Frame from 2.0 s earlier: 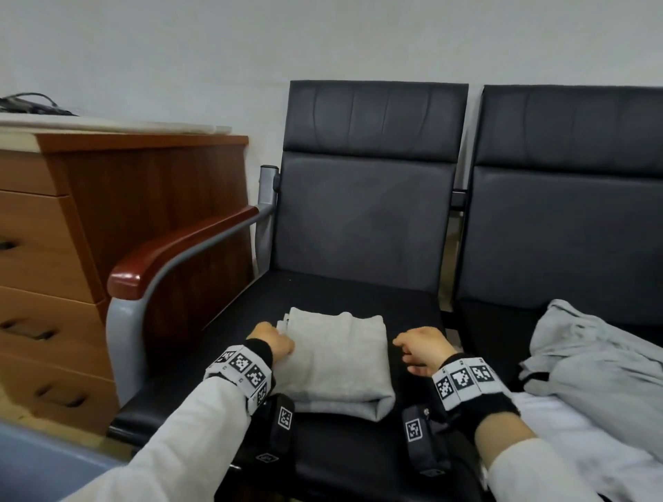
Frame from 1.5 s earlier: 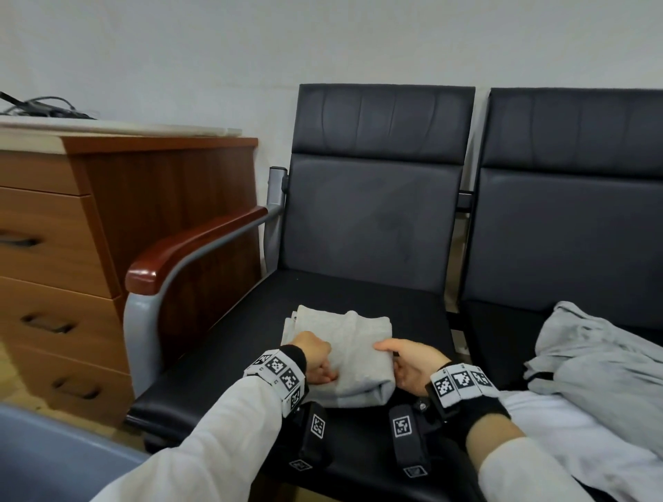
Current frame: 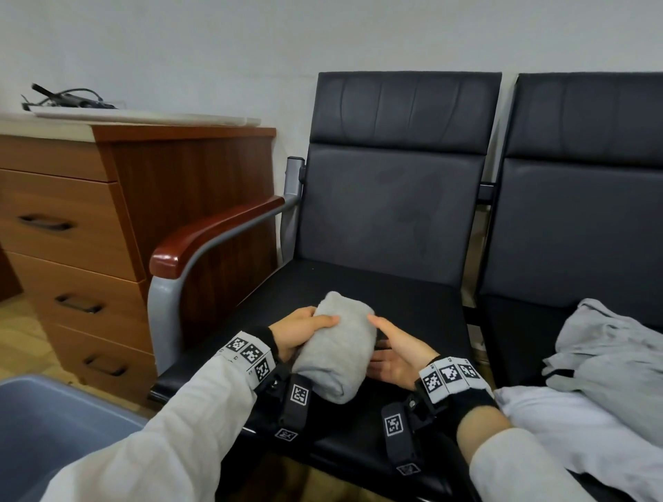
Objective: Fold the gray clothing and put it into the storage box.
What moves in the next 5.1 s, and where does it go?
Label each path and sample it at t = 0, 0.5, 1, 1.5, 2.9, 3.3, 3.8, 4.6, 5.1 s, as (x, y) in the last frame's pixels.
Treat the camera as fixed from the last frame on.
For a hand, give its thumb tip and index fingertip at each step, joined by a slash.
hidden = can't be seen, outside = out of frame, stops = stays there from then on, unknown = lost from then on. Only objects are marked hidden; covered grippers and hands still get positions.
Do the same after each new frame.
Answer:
light gray garment: (338, 347) (380, 340) (216, 335) outside outside outside hidden hidden hidden
light gray garment: (625, 391) (625, 391) (625, 391) (625, 391) (625, 391) (625, 391) (625, 391) outside outside
left hand: (340, 318)/(335, 320) (358, 367)/(353, 359) (172, 334)/(164, 349) outside outside (1, 439)/(11, 456) (301, 306)/(306, 318) (391, 343)/(397, 348) (496, 371)/(477, 329)
right hand: (364, 317)/(363, 344) (403, 301)/(406, 311) (280, 311)/(294, 280) (80, 430)/(85, 419) outside/(76, 484) (41, 389)/(27, 387) (354, 290)/(349, 289) (578, 380)/(588, 364) (522, 312)/(506, 303)

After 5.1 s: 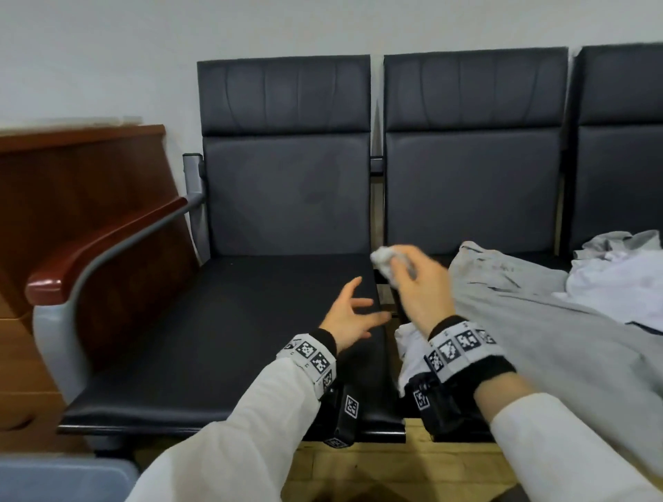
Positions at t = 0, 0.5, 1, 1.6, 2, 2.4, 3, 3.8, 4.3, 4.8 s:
light gray garment: (554, 352) (532, 322) (367, 302) (308, 336) (304, 339) (320, 332) (306, 340) (313, 357) (286, 312) (299, 318)
left hand: (387, 313)/(371, 283) (351, 265)/(364, 262) (253, 269)/(265, 264) (276, 322)/(259, 315) (249, 323)/(255, 328) (244, 321)/(247, 313) (259, 289)/(271, 296) (301, 333)/(320, 323) (294, 332)/(277, 336) (207, 348)/(210, 344)
right hand: (392, 260)/(379, 255) (463, 302)/(466, 286) (410, 316)/(411, 303) (354, 296)/(367, 299) (366, 314)/(366, 315) (400, 274)/(393, 282) (343, 287)/(349, 270) (320, 324)/(317, 324) (346, 310)/(346, 319) (406, 294)/(395, 290)

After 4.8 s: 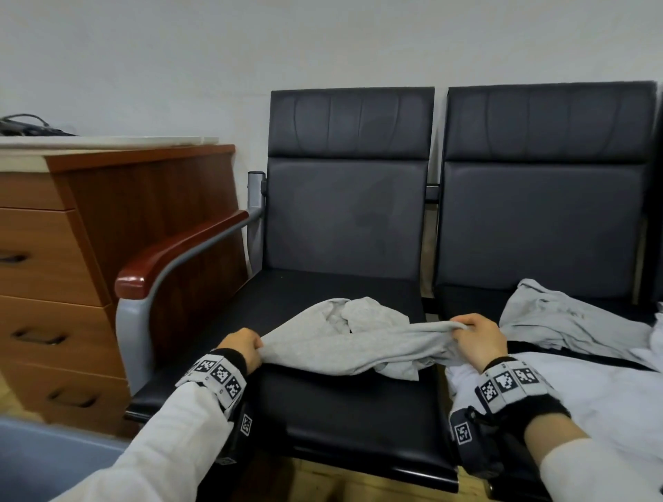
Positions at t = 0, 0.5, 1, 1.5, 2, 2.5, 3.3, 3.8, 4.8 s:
light gray garment: (357, 342) (354, 342) (368, 315) (347, 262) (339, 319) (331, 150) (317, 378) (323, 332) (335, 335)
left hand: (258, 358)/(261, 354) (235, 345)/(234, 350) (218, 263)/(228, 265) (124, 84)/(142, 97) (191, 144)/(164, 160) (112, 52)/(126, 73) (148, 367)/(157, 378) (192, 273)/(199, 274) (303, 334)/(283, 310)
right hand: (461, 329)/(449, 323) (482, 334)/(476, 332) (512, 293)/(502, 285) (599, 157)/(594, 145) (541, 194)/(531, 190) (525, 115)/(519, 114) (473, 394)/(460, 395) (437, 293)/(432, 295) (395, 293)/(390, 294)

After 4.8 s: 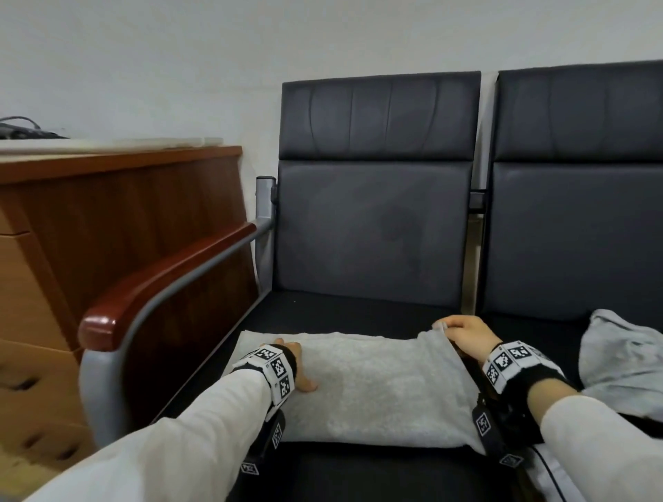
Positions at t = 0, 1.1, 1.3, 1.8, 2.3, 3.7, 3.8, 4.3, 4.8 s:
light gray garment: (363, 388) (358, 393) (357, 392) (355, 391) (360, 391) (403, 397) (384, 407) (343, 400) (338, 402)
left hand: (322, 388)/(296, 350) (316, 387)/(296, 350) (316, 388)/(296, 352) (317, 388)/(296, 351) (315, 387)/(295, 352) (385, 400)/(387, 386) (343, 363)/(349, 362) (303, 396)/(299, 385) (273, 385)/(263, 371)
right hand: (439, 332)/(433, 334) (453, 335)/(440, 337) (445, 322)/(434, 327) (384, 369)/(419, 368) (424, 334)/(430, 343) (442, 328)/(442, 322) (408, 323)/(407, 316) (380, 358)/(374, 353) (397, 403)/(401, 393)

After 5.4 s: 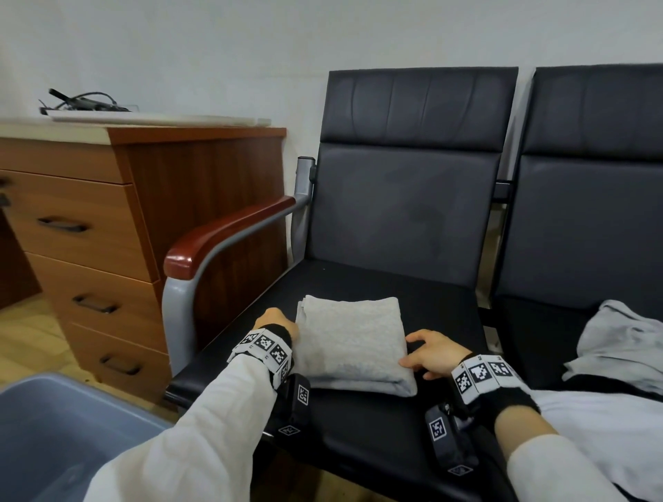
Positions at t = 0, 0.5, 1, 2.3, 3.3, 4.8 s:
light gray garment: (350, 345) (359, 345) (329, 339) (340, 331) (171, 364) outside
left hand: (295, 327)/(282, 326) (340, 349)/(348, 347) (326, 293)/(339, 350) (326, 331)/(325, 348) (97, 362)/(114, 369) outside
right hand: (400, 363)/(403, 341) (387, 345)/(401, 352) (346, 311)/(343, 296) (357, 298)/(355, 306) (235, 324)/(239, 308) (108, 491)/(108, 492)

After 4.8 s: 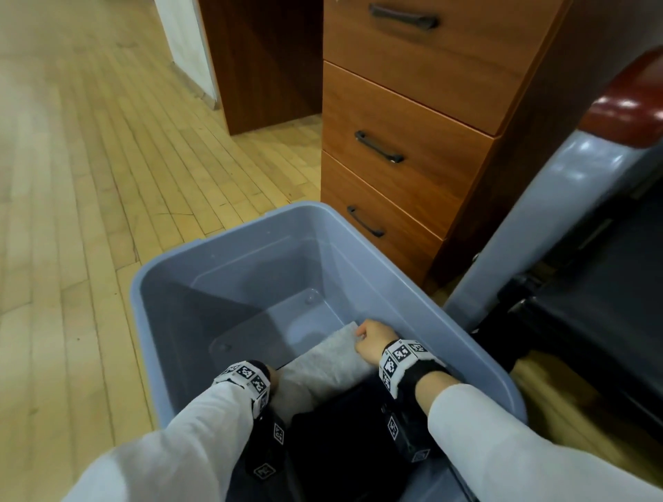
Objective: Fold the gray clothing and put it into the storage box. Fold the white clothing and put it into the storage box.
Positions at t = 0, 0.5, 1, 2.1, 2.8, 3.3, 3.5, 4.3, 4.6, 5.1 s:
light gray garment: (321, 373) (348, 387) hidden hidden hidden hidden hidden hidden hidden hidden
left hand: (274, 383)/(265, 378) (355, 268)/(354, 285) outside unknown
right hand: (363, 341)/(358, 338) (419, 283)/(409, 287) outside unknown

